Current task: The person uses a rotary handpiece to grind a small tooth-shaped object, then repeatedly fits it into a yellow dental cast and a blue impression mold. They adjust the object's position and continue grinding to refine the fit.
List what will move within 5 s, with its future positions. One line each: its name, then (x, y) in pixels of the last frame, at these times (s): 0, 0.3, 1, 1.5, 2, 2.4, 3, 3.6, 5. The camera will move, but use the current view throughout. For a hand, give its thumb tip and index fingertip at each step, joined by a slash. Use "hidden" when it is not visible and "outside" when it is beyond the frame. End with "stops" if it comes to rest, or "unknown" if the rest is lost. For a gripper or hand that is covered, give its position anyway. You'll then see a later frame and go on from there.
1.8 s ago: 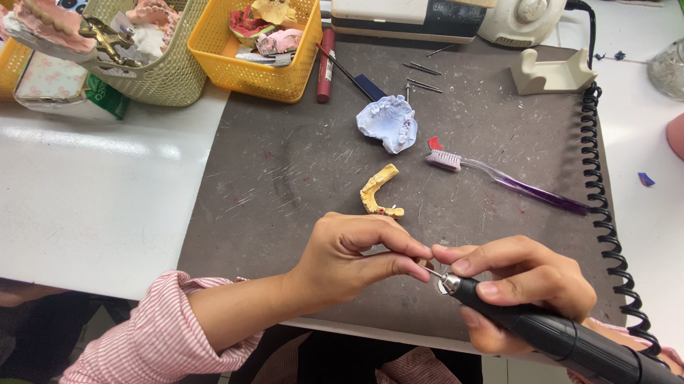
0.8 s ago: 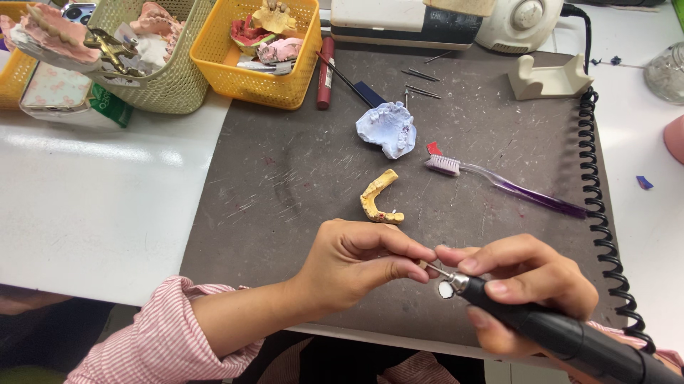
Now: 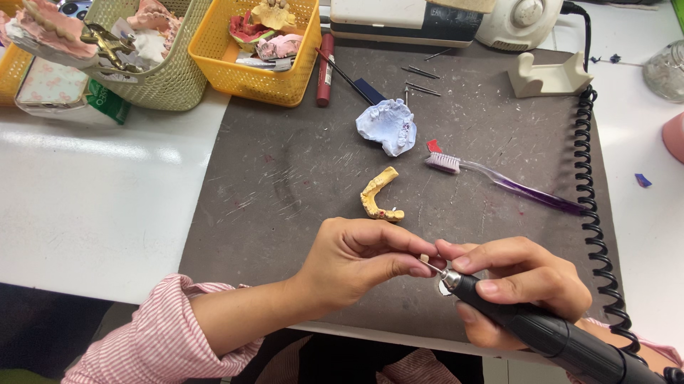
black rotary handpiece: (556, 335) (555, 331) (552, 333) (566, 323) (558, 326) stops
small tooth-shaped crown: (424, 258) (424, 256) (420, 255) (421, 246) (419, 247) stops
left hand: (414, 261)/(428, 250) (413, 261)/(424, 251) (413, 258)/(425, 248) (413, 252)/(430, 238) (412, 251)/(431, 239) (413, 250)/(432, 238) (413, 250)/(433, 239) (413, 249)/(433, 240) (407, 253)/(415, 243)
right hand: (458, 300)/(484, 282) (458, 292)/(488, 275) (455, 301)/(474, 278) (476, 291)/(501, 271) (469, 292)/(496, 265) (464, 286)/(491, 262) (462, 287)/(490, 260) (462, 288)/(488, 259) (466, 295)/(491, 269)

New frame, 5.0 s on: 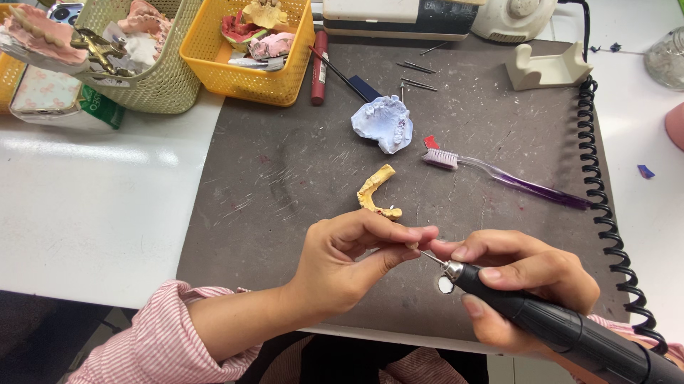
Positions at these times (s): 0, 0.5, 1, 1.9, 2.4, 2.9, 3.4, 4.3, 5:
black rotary handpiece: (558, 327) (554, 324) (554, 323) (555, 324) (553, 325) (556, 326) (555, 327) (552, 328) (574, 311)
right hand: (465, 294)/(490, 267) (458, 289)/(484, 259) (456, 289)/(481, 260) (455, 291)/(481, 259) (452, 289)/(478, 260) (453, 288)/(477, 256) (453, 289)/(480, 260) (450, 288)/(478, 261) (475, 267)/(498, 243)

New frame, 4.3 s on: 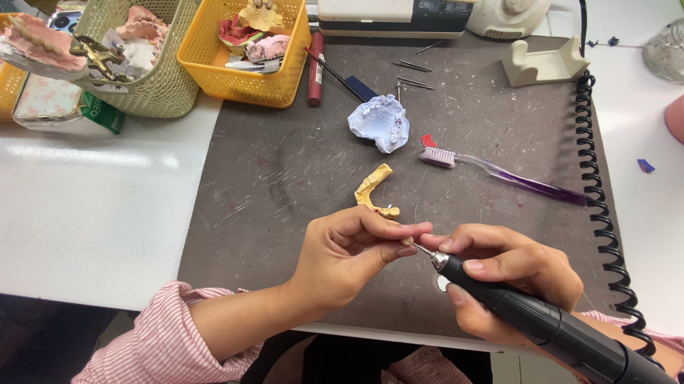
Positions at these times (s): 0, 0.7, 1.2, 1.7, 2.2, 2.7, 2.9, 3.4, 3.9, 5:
black rotary handpiece: (547, 323) (566, 304) (616, 197) (594, 83) (579, 49) (556, 49) stops
small tooth-shaped crown: (407, 241) (405, 232) (401, 223) hidden hidden hidden hidden hidden hidden (407, 181)
left hand: (401, 247)/(407, 237) (400, 240)/(408, 228) (398, 230)/(410, 216) (392, 203)/(394, 200) (388, 185)/(393, 184) (384, 182)/(402, 177) (377, 178)/(393, 180) (381, 176)/(393, 135) (393, 205)/(408, 146) (399, 217)/(384, 164)
right hand: (448, 285)/(475, 258) (472, 264)/(494, 239) (530, 161)/(530, 170) (549, 46)/(543, 74) (544, 8)/(536, 55) outside/(562, 2) outside outside (401, 235)/(384, 209) (425, 184)/(411, 170)

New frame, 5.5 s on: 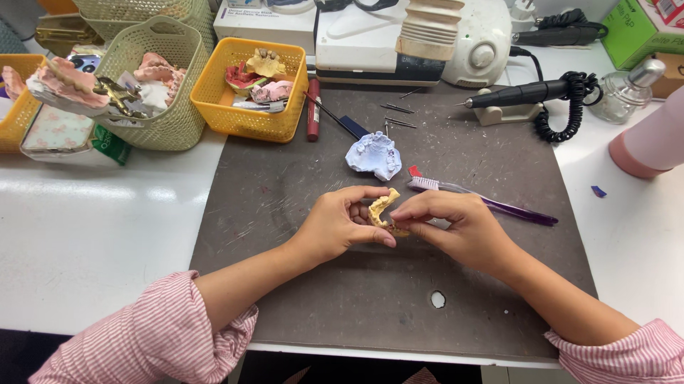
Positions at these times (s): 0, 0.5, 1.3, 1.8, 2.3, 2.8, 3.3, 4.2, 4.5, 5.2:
yellow dental cast: (379, 211) (377, 210) (385, 209) (385, 209) (348, 160) (338, 165) (340, 171) (348, 172) stops
light blue dental mold: (374, 156) (374, 156) (374, 156) (374, 156) (374, 156) (386, 137) (401, 125) (365, 156) stops
left hand: (387, 236)/(391, 194) (387, 232)/(389, 198) (389, 231)/(394, 193) (390, 232)/(396, 190) (352, 171)/(347, 132) (358, 188)/(330, 126) (357, 195)/(332, 130) (359, 200)/(324, 129) (362, 202)/(327, 132) (363, 202)/(351, 150)
right hand: (409, 229)/(399, 215) (402, 236)/(394, 214) (402, 234)/(398, 208) (399, 238)/(398, 212) (403, 143)/(409, 137) (404, 134)/(401, 128) (419, 106)/(395, 111) (385, 165)/(369, 130) (385, 165)/(368, 133) (380, 168)/(372, 138)

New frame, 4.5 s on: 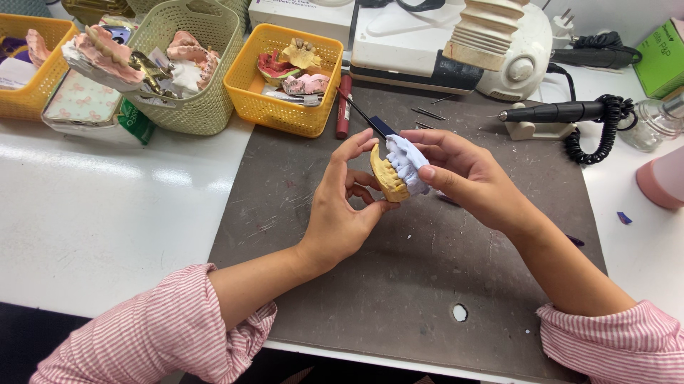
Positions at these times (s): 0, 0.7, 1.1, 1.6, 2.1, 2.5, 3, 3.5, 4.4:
yellow dental cast: (387, 177) (387, 177) (383, 170) (388, 171) (388, 168) (387, 162) (388, 167) (386, 166) (385, 174)
left hand: (393, 207)/(368, 132) (393, 207)/(388, 153) (391, 202)/(374, 132) (397, 202)/(385, 145) (394, 195)/(376, 130) (394, 193)/(373, 129) (397, 199)/(379, 139) (392, 195)/(382, 137) (383, 181)/(390, 150)
right hand: (424, 172)/(406, 137) (419, 174)/(409, 143) (419, 175)/(415, 142) (422, 167)/(419, 140) (428, 188)/(415, 131) (438, 186)/(427, 127) (436, 197)/(427, 135) (433, 193)/(426, 135) (422, 183)/(407, 126)

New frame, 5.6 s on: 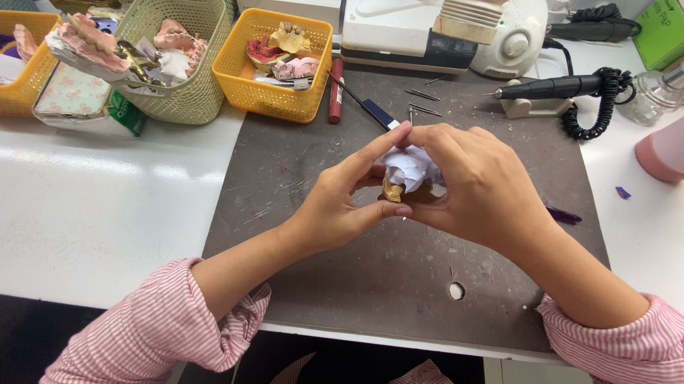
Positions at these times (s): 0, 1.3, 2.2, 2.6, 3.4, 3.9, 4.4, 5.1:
yellow dental cast: (395, 191) (421, 240) (426, 228) (412, 202) (403, 188) (411, 183) (373, 177) (379, 168)
light blue dental mold: (411, 169) (418, 200) (420, 190) (414, 179) (406, 162) (426, 159) (396, 157) (407, 179)
left hand: (407, 216)/(403, 124) (392, 217)/(390, 156) (394, 207)/(388, 151) (401, 220)/(396, 146) (390, 223)/(359, 125) (392, 190)/(398, 157) (383, 186)/(388, 150) (386, 194)/(388, 138)
right hand: (397, 207)/(409, 141) (412, 222)/(422, 157) (410, 214)/(418, 143) (407, 210)/(406, 140) (393, 205)/(410, 138) (388, 195)/(445, 145) (389, 196)/(387, 142) (403, 144)/(407, 147)

